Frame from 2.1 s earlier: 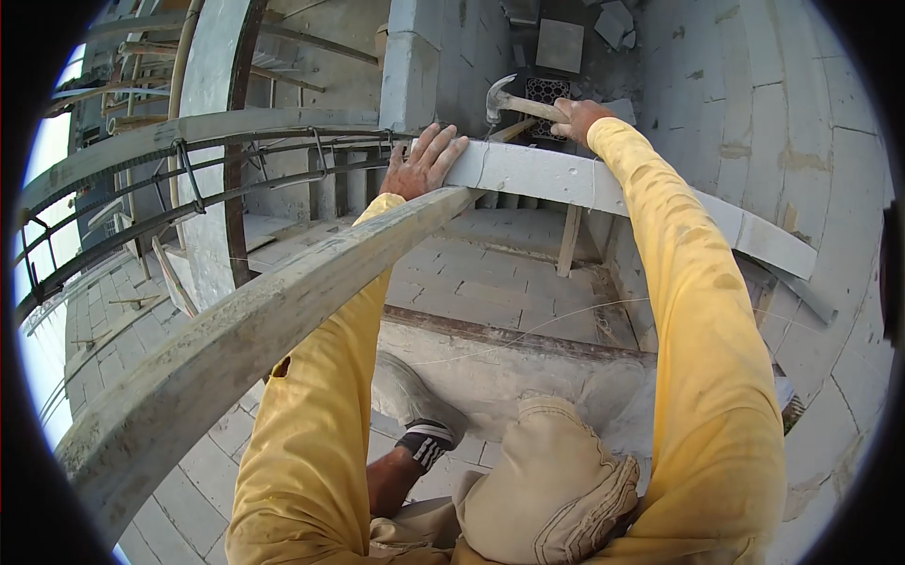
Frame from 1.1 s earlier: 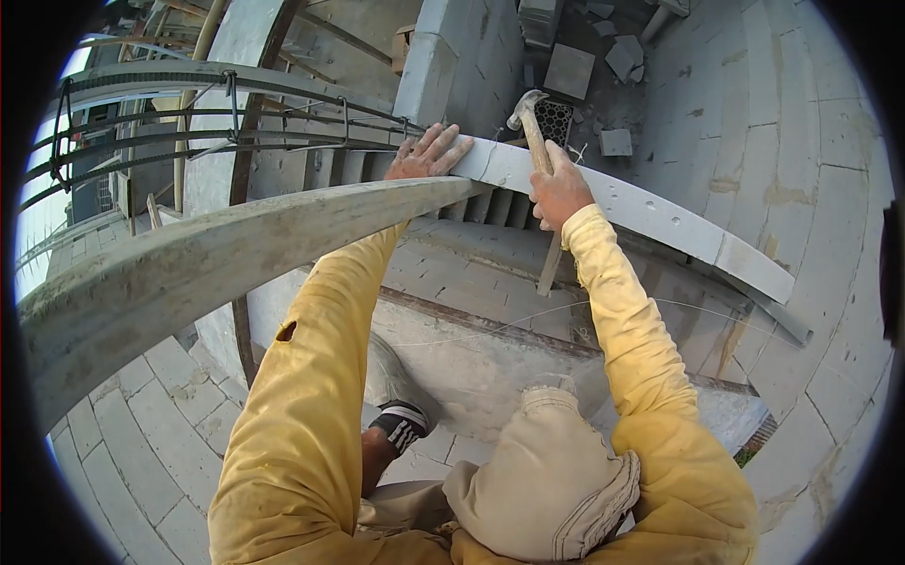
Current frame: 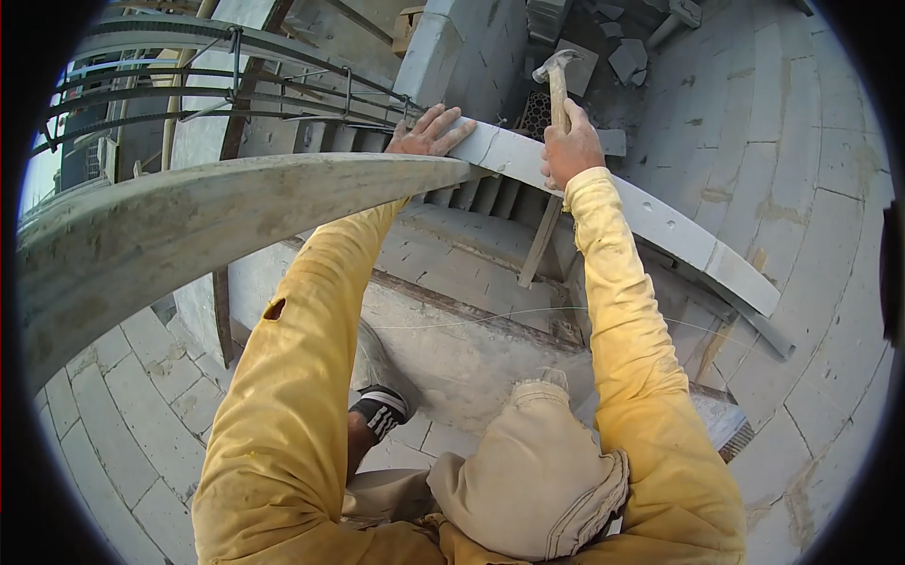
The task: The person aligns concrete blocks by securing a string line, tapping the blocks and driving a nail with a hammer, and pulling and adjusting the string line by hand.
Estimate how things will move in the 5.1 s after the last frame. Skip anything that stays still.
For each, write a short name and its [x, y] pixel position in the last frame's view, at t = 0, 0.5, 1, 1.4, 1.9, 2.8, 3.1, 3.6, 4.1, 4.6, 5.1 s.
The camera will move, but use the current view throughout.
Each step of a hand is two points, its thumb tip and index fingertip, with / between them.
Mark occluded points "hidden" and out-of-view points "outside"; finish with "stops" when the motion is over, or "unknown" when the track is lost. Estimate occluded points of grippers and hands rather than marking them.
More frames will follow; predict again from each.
claw hammer with wooden handle: [559, 102] [558, 103] [563, 110] [557, 120] [545, 116] [671, 137] [715, 287] [629, 368] [631, 369] [654, 293] [647, 99]
left hand: [461, 181]/[471, 125] [459, 175]/[472, 123] [462, 167]/[475, 123] [460, 165]/[477, 124] [457, 164]/[476, 128] [458, 180]/[469, 125] [440, 209]/[437, 144] [412, 209]/[414, 164] [423, 204]/[426, 163] [428, 218]/[427, 156] [449, 166]/[470, 115]
right hand: [548, 132]/[559, 104] [564, 133]/[567, 108] [598, 139]/[606, 129] [582, 142]/[592, 135] [572, 138]/[581, 129] [647, 172]/[662, 180] [675, 310]/[681, 323] [611, 398]/[622, 404] [608, 404]/[616, 411] [637, 338]/[647, 332] [632, 112]/[641, 108]

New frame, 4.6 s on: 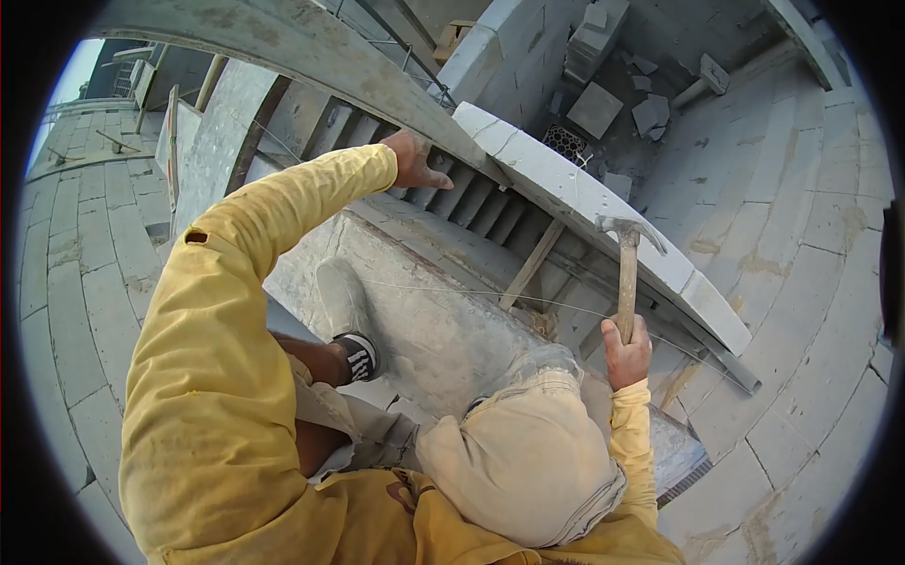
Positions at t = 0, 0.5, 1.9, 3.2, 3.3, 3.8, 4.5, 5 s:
claw hammer with wooden handle: [628, 285] [646, 125] [552, 140] [549, 139] [550, 136] [547, 135] [547, 132] [573, 104]
left hand: [443, 183]/[455, 133] [469, 150]/[496, 113] [462, 140]/[495, 114] [467, 144]/[496, 115] [465, 143]/[494, 113] [470, 145]/[497, 113] stops
right hand: [608, 322]/[618, 323] [631, 132]/[640, 133] [564, 145]/[569, 143] [560, 148]/[566, 145] [560, 146]/[567, 143] [559, 148]/[565, 145] [559, 146]/[561, 141] [575, 119]/[587, 127]

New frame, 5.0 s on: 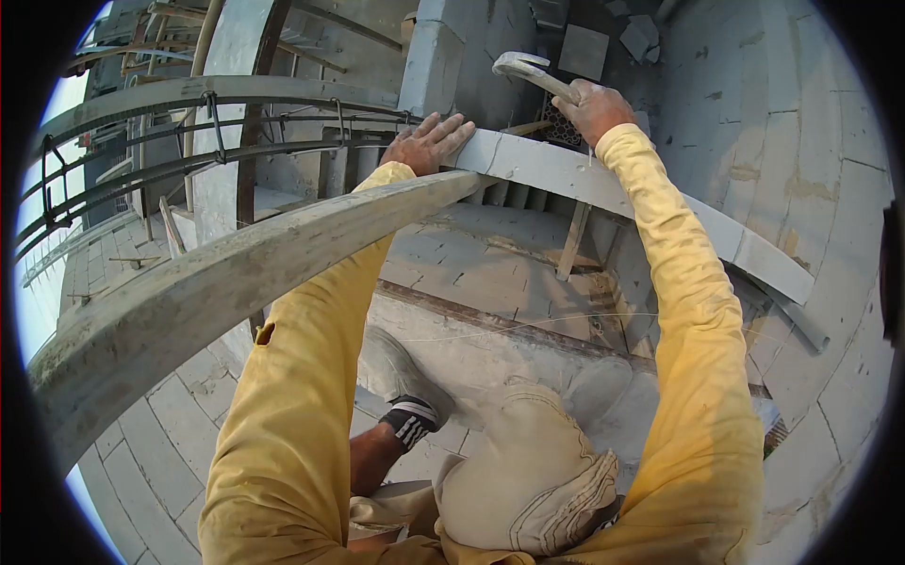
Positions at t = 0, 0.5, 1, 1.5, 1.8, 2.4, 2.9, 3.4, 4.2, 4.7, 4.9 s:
claw hammer with wooden handle: [552, 85] [698, 358] [673, 385] [657, 402] [658, 400] [651, 400] [649, 402] [649, 404] [690, 264] [628, 95] [584, 92]
left hand: [457, 174]/[469, 126] [424, 198]/[414, 153] [395, 271]/[387, 200] [398, 253]/[390, 208] [399, 257]/[390, 203] [396, 257]/[386, 205] [393, 256]/[380, 200] [394, 260]/[381, 194] [459, 197]/[463, 171] [461, 189]/[459, 171] [458, 190]/[458, 172]
right hand: [561, 103]/[579, 106] [678, 375]/[695, 354] [618, 449]/[629, 449] [598, 456]/[607, 455] [594, 456]/[603, 455] [581, 455]/[591, 454] [572, 459]/[581, 457] [578, 458]/[588, 455] [676, 308]/[685, 298] [631, 136]/[644, 130] [599, 118]/[616, 111]

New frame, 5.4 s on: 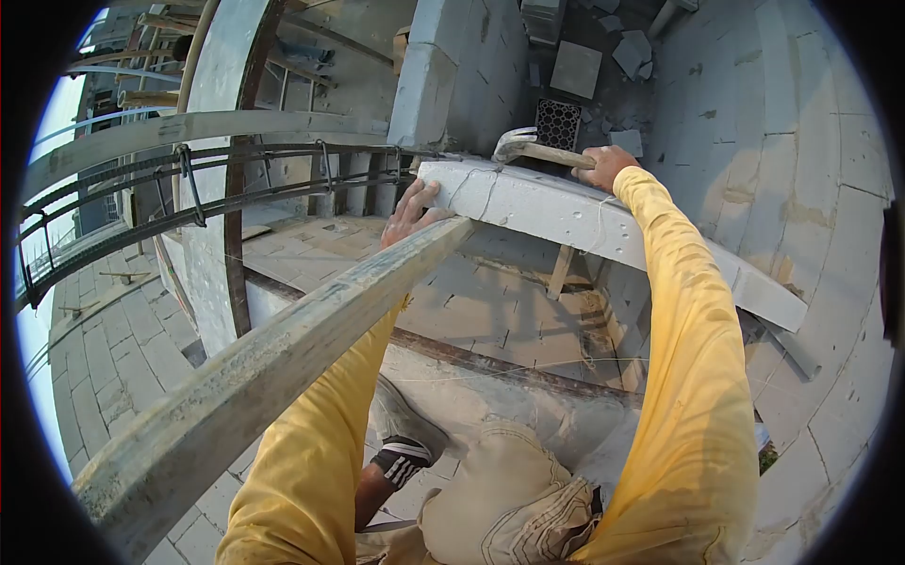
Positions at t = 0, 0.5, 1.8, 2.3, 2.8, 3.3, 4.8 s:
claw hammer with wooden handle: [549, 154] [553, 147] [738, 318] [626, 478] hidden hidden hidden
thin white string line: [549, 359] [549, 359] [549, 359] [653, 350] [696, 405] [669, 451] [479, 456]
left hand: [445, 234]/[452, 214] [447, 235]/[451, 214] [451, 234]/[454, 217] [497, 316]/[486, 292] [573, 400]/[569, 393] [441, 408]/[431, 400] [456, 433]/[463, 425]
right hand: [577, 174]/[585, 164] [574, 171]/[581, 161] [701, 350]/[711, 349] [594, 493]/[604, 495] [685, 451]/[696, 443] [629, 464]/[637, 427] [463, 465]/[467, 435]

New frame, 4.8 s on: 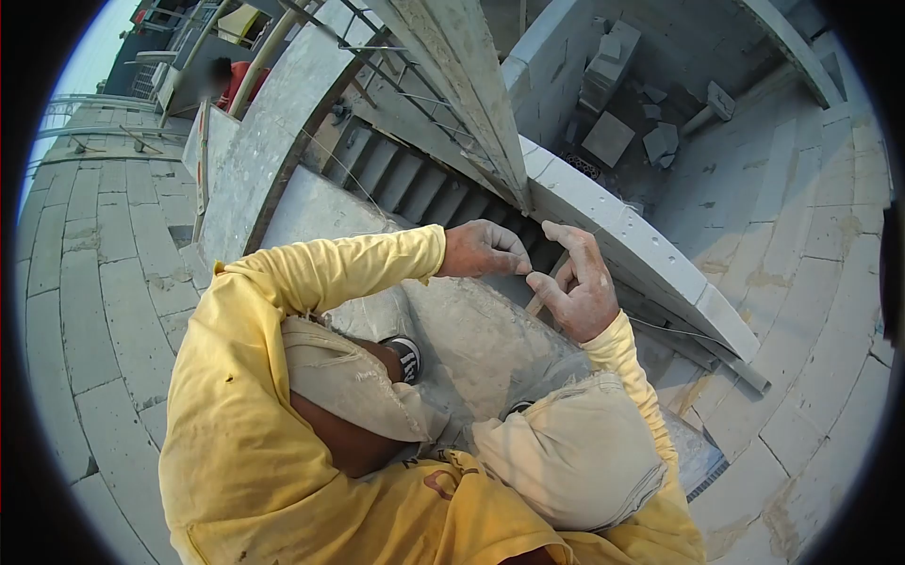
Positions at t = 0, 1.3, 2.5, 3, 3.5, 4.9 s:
thin white string line: [544, 280] [710, 262] hidden hidden hidden hidden
left hand: [522, 267]/[521, 273] [440, 241]/[455, 220] unknown
right hand: [537, 276]/[546, 250] [817, 277]/[807, 270] unknown

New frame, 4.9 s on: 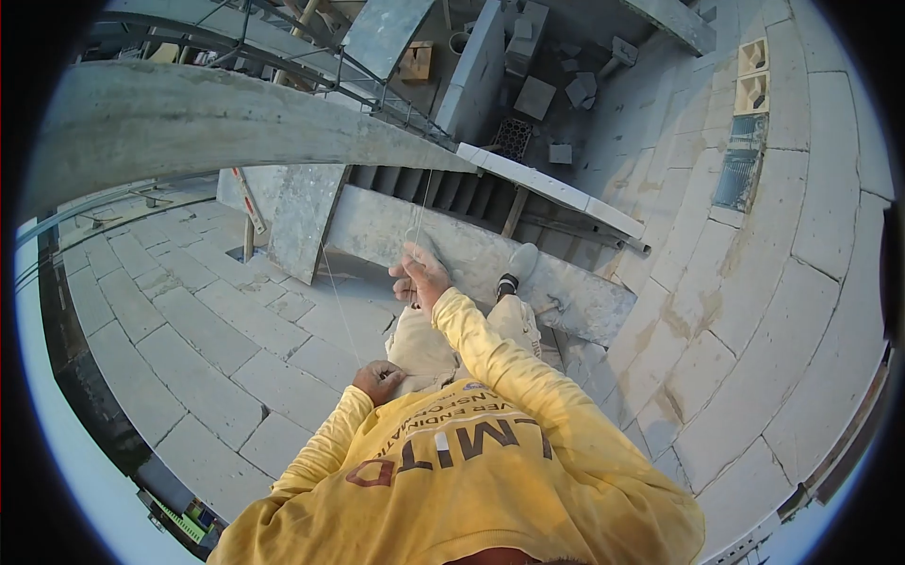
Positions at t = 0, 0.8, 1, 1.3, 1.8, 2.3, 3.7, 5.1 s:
thin white string line: [421, 212] [431, 198] [429, 195] [433, 200] [427, 202] [426, 201] [426, 203] [512, 178]
left hand: [401, 375]/[398, 376] [400, 317]/[387, 306] [419, 222]/[411, 214] [432, 171]/[438, 175] [419, 186]/[423, 185] [418, 181]/[417, 188] [426, 159]/[426, 162] [462, 174]/[451, 166]
right hand: [406, 257]/[407, 247] [444, 242]/[436, 235] [438, 239]/[429, 234] [435, 235]/[426, 228] [440, 235]/[431, 229] [440, 234]/[432, 228] [436, 224]/[430, 219] [492, 253]/[484, 250]

